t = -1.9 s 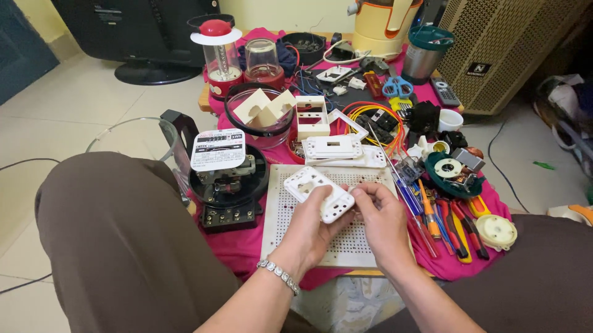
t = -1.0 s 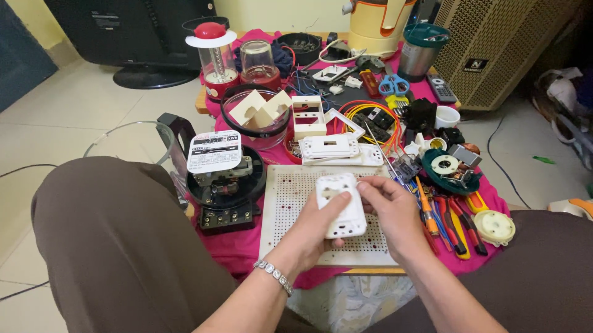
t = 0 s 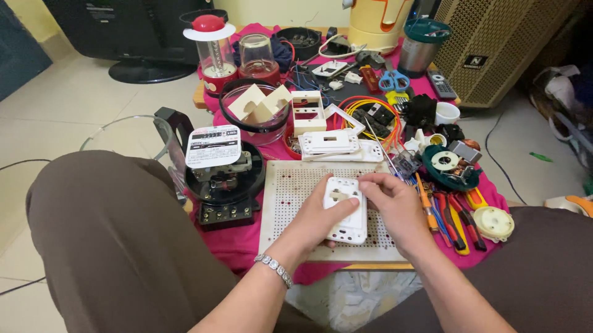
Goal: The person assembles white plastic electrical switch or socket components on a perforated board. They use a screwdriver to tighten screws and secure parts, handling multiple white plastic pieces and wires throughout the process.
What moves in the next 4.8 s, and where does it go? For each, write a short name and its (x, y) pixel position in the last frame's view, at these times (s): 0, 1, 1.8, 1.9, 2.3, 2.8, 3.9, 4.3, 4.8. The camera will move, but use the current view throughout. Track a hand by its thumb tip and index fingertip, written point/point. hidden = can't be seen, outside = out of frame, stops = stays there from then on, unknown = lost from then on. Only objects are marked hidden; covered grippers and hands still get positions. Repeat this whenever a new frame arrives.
white plastic socket faceplate: (346, 211) (359, 227) (355, 226) (354, 227) (354, 228) (355, 235) (350, 222) (349, 222) (334, 206)
left hand: (358, 202)/(330, 179) (379, 228)/(361, 180) (372, 215)/(360, 220) (370, 215)/(359, 219) (371, 218)/(359, 221) (370, 223)/(359, 224) (355, 200)/(350, 209) (358, 199)/(351, 207) (333, 181)/(333, 193)

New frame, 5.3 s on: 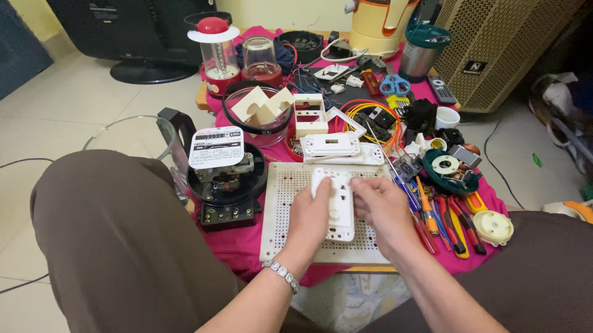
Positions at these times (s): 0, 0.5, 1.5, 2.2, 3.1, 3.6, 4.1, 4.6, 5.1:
white plastic socket faceplate: (333, 204) (332, 200) (334, 201) (329, 200) (319, 195) (335, 206) (340, 210) (329, 202) (316, 192)
left hand: (330, 180)/(331, 195) (325, 175)/(330, 189) (324, 180)/(335, 191) (324, 177)/(327, 188) (318, 169)/(316, 186) (333, 179)/(334, 196) (345, 182)/(339, 201) (325, 172)/(324, 190) (312, 165)/(315, 183)
right hand: (354, 180)/(355, 184) (351, 175)/(352, 178) (352, 175)/(353, 177) (346, 182)/(348, 185) (341, 207)/(340, 209) (357, 196)/(354, 194) (362, 190)/(363, 186) (349, 194)/(348, 191) (338, 206)/(334, 206)

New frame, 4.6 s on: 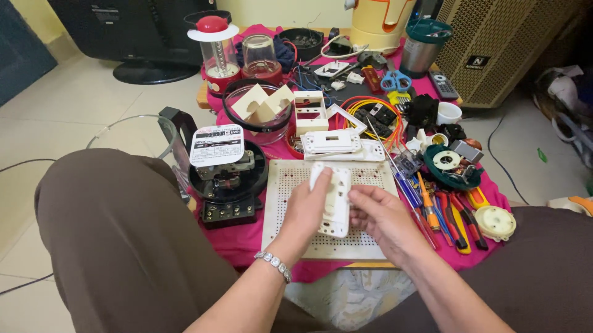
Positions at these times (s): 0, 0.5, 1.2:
white plastic socket faceplate: (330, 200) (316, 190) (355, 188)
left hand: (325, 170)/(324, 187) (312, 162)/(315, 181) (302, 152)/(353, 182)
right hand: (350, 192)/(349, 188) (338, 204)/(335, 203) (384, 182)/(375, 180)

